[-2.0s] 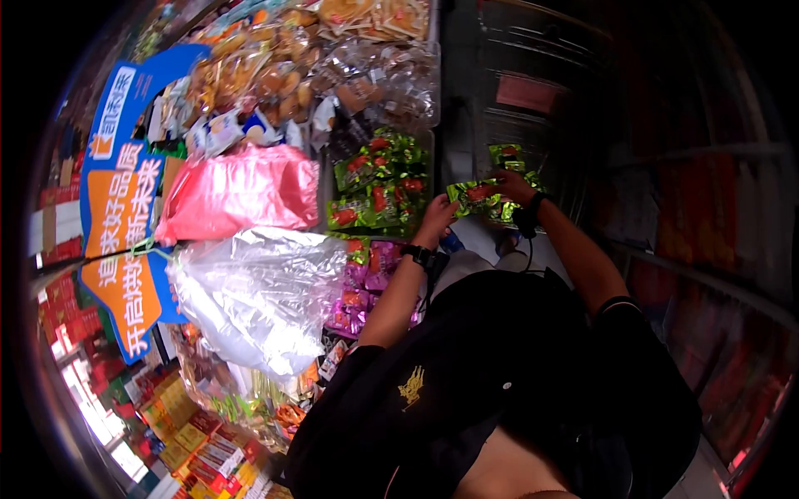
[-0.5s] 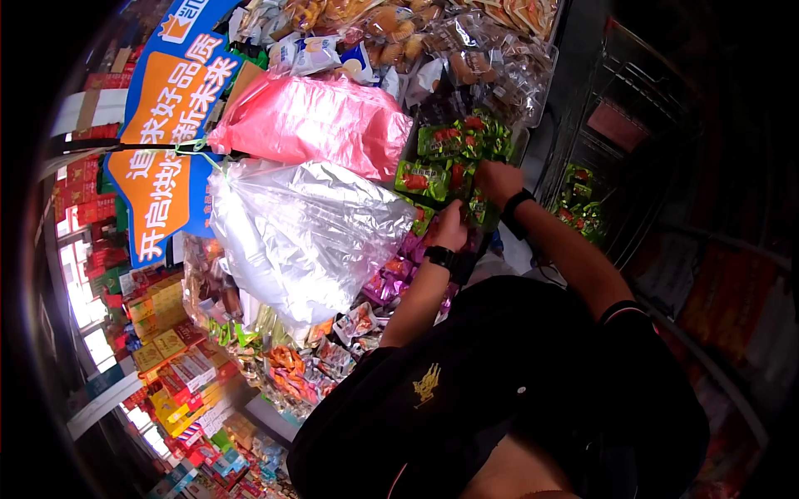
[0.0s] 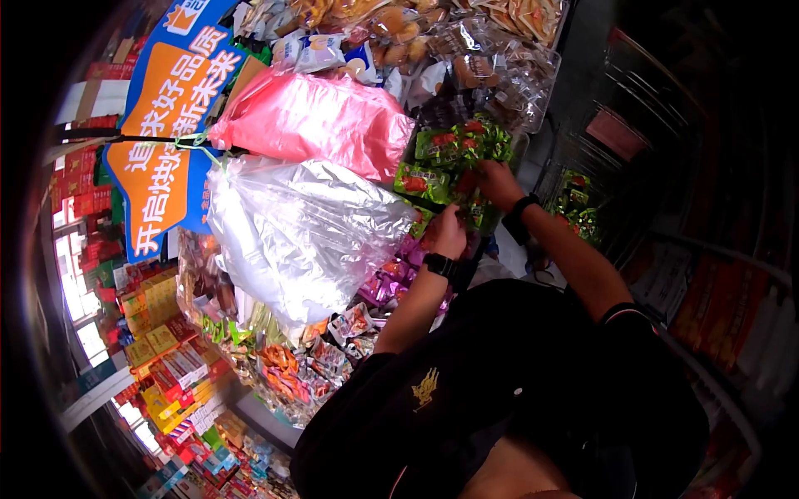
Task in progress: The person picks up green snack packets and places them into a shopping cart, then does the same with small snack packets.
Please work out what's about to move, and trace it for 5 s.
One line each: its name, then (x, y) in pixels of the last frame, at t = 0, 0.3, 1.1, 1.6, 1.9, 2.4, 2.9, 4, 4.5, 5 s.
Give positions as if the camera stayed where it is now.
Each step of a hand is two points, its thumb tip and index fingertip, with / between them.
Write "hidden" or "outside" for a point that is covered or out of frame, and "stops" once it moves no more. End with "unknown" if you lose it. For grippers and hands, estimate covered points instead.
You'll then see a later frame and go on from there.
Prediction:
green snack packet: (466, 187) (504, 189) (591, 239) hidden hidden hidden hidden hidden hidden hidden
green snack packet: (421, 183) (421, 183) (421, 183) (421, 183) (419, 180) (428, 182) (446, 182) (590, 228) hidden hidden
left hand: (465, 216)/(465, 213) (495, 214)/(493, 206) (579, 237)/(579, 238) (487, 189)/(480, 179) (426, 177)/(404, 170) (419, 177)/(396, 166) (443, 185)/(425, 179) (539, 223)/(541, 216) (468, 195)/(468, 189) (455, 168)/(444, 164)
right hand: (476, 179)/(476, 169) (533, 189)/(534, 182) (602, 242)/(601, 246) (566, 212)/(561, 212) (501, 198)/(497, 194) (444, 210)/(443, 189) (469, 191)/(469, 186) (606, 229)/(606, 237) (559, 195)/(555, 190) (483, 157)/(483, 148)

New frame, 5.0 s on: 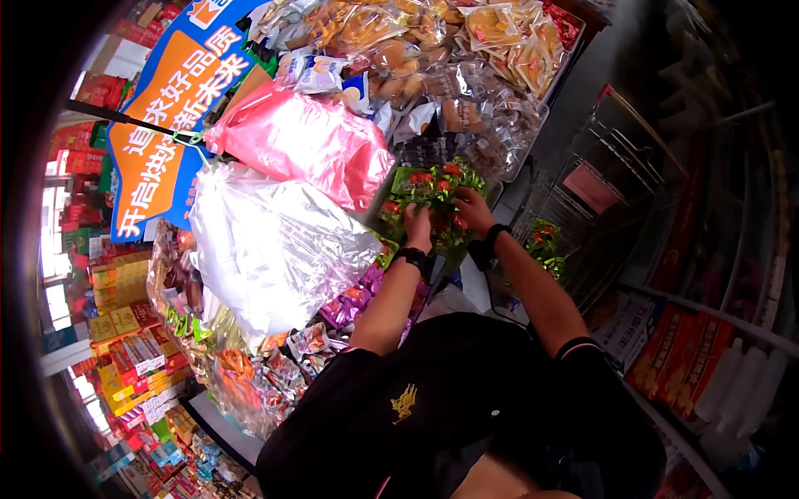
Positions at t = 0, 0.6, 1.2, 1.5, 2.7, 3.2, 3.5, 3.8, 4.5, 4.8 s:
green snack packet: (443, 210) (460, 222) (552, 278) (560, 288) hidden hidden hidden hidden hidden hidden
green snack packet: hidden hidden hidden hidden (433, 216) (431, 213) (487, 239) (534, 269) (556, 274) hidden
left hand: (428, 207)/(418, 201) (435, 227)/(437, 220) (525, 278)/(524, 264) (518, 277)/(515, 268) (412, 198)/(403, 188) (421, 215)/(413, 205) (471, 251)/(465, 236) (517, 275)/(515, 261) (512, 260)/(509, 252) (449, 223)/(448, 221)
right hand: (454, 201)/(457, 192) (487, 226)/(486, 208) (566, 281)/(561, 283) (574, 292)/(568, 289) (462, 227)/(460, 221) (453, 218)/(453, 211) (514, 242)/(513, 236) (544, 279)/(543, 274) (579, 284)/(572, 282) (558, 255)/(553, 253)

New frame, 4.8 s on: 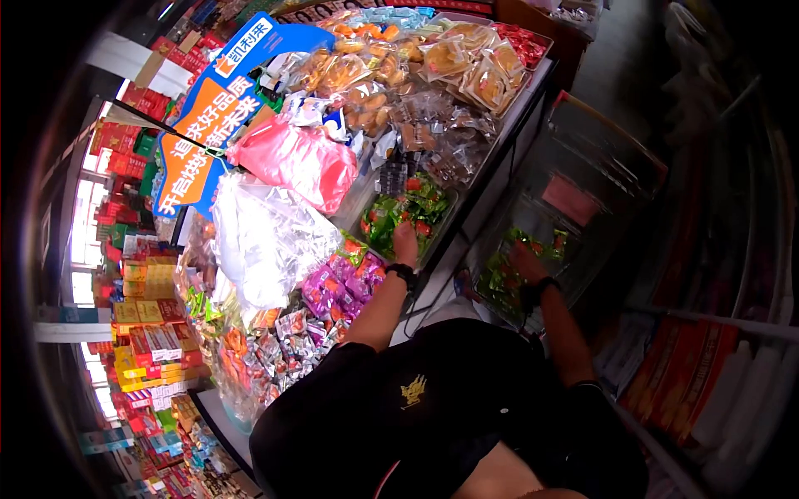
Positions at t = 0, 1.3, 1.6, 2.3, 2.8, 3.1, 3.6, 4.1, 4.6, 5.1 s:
small dark snack packet: (399, 171) (398, 154) (408, 135) (407, 131) hidden hidden hidden hidden hidden hidden
small white and blue snack packet: (385, 147) (385, 147) (385, 147) (388, 140) (392, 134) (394, 146) (418, 154) (381, 118) (308, 99) (308, 99)
left hand: (410, 228)/(412, 228) (394, 158)/(385, 163) (401, 144)/(394, 145) (386, 142)/(377, 140) (374, 143)/(375, 143) (373, 152)/(388, 152) (385, 171)/(379, 177) (386, 149)/(378, 150) (403, 154)/(395, 145) (409, 143)/(390, 130)
right hand: (511, 255)/(508, 255) (400, 150)/(410, 152) (417, 137)/(421, 142) (419, 138)/(432, 138) (412, 144)/(420, 134) (403, 147)/(413, 141) (424, 147)/(424, 147) (381, 109)/(381, 109) (371, 133)/(370, 131) (458, 176)/(458, 177)

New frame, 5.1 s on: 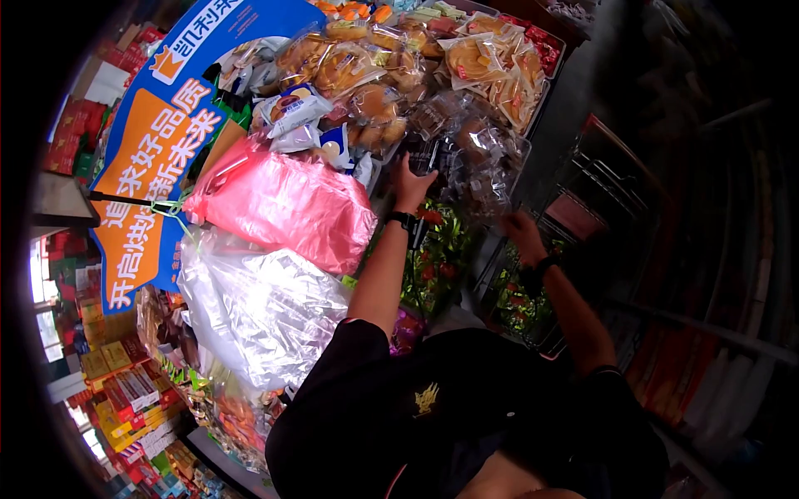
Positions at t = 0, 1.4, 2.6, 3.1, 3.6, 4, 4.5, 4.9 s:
left hand: (436, 173)/(407, 152) (490, 231)/(483, 229) (622, 380)/(615, 374) (608, 374)/(602, 372) (523, 331)/(524, 328) (432, 295)/(438, 296) (427, 229)/(416, 213) (433, 238)/(428, 225)
right hand: (504, 223)/(501, 221) (552, 259)/(549, 254) (666, 321)/(662, 312) (636, 324)/(630, 317) (584, 331)/(580, 328) (508, 308)/(505, 301) (466, 253)/(465, 241) (462, 246)/(464, 236)

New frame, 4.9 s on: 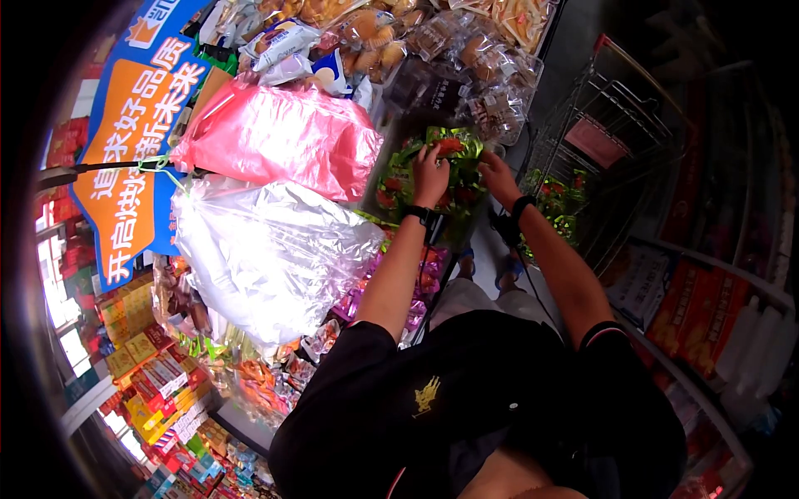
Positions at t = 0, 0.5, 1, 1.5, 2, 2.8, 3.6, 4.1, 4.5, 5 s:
green snack packet: (453, 147) (487, 204) (573, 251) (600, 266) hidden hidden hidden hidden hidden hidden
green snack packet: hidden (459, 149) (459, 149) (459, 149) (459, 149) (458, 150) (504, 188) (565, 245) (559, 244) hidden
left hand: (446, 159)/(439, 145) (466, 212)/(462, 203) (562, 247)/(558, 237) (582, 260)/(577, 253) (562, 243)/(562, 236) (444, 157)/(434, 146) (485, 204)/(473, 188) (553, 254)/(553, 239) (537, 251)/(538, 247) (447, 211)/(450, 207)
right hand: (479, 164)/(480, 154) (521, 210)/(517, 198) (593, 252)/(588, 252) (711, 270)/(708, 253) (765, 314)/(762, 302) (488, 171)/(486, 163) (545, 196)/(540, 184) (581, 255)/(578, 247) (570, 245)/(566, 240) (525, 214)/(519, 207)

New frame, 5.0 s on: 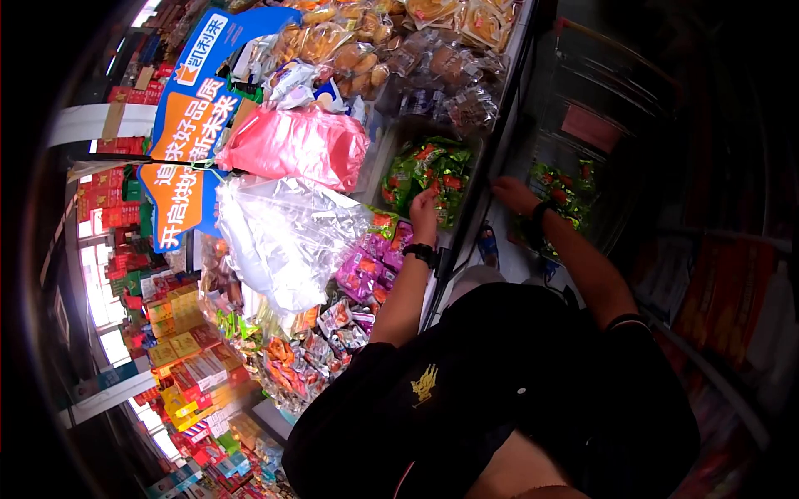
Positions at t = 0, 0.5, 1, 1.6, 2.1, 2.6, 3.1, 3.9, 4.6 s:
green snack packet: hidden (424, 161) (425, 167) (439, 191) (529, 206) (568, 219) hidden hidden hidden
green snack packet: hidden hidden hidden hidden hidden hidden hidden (417, 183) (438, 188)
left hand: (431, 197)/(435, 193) (423, 181)/(415, 176) (426, 189)/(421, 183) (430, 205)/(434, 204) (507, 216)/(506, 201) (539, 226)/(538, 210) (457, 207)/(462, 204) (422, 199)/(423, 196) (435, 198)/(435, 198)
right hand: (496, 189)/(493, 186) (438, 157)/(437, 152) (438, 159)/(440, 151) (450, 189)/(455, 184) (553, 207)/(554, 201) (589, 227)/(591, 226) (528, 200)/(527, 199) (420, 173)/(416, 165) (453, 178)/(451, 165)

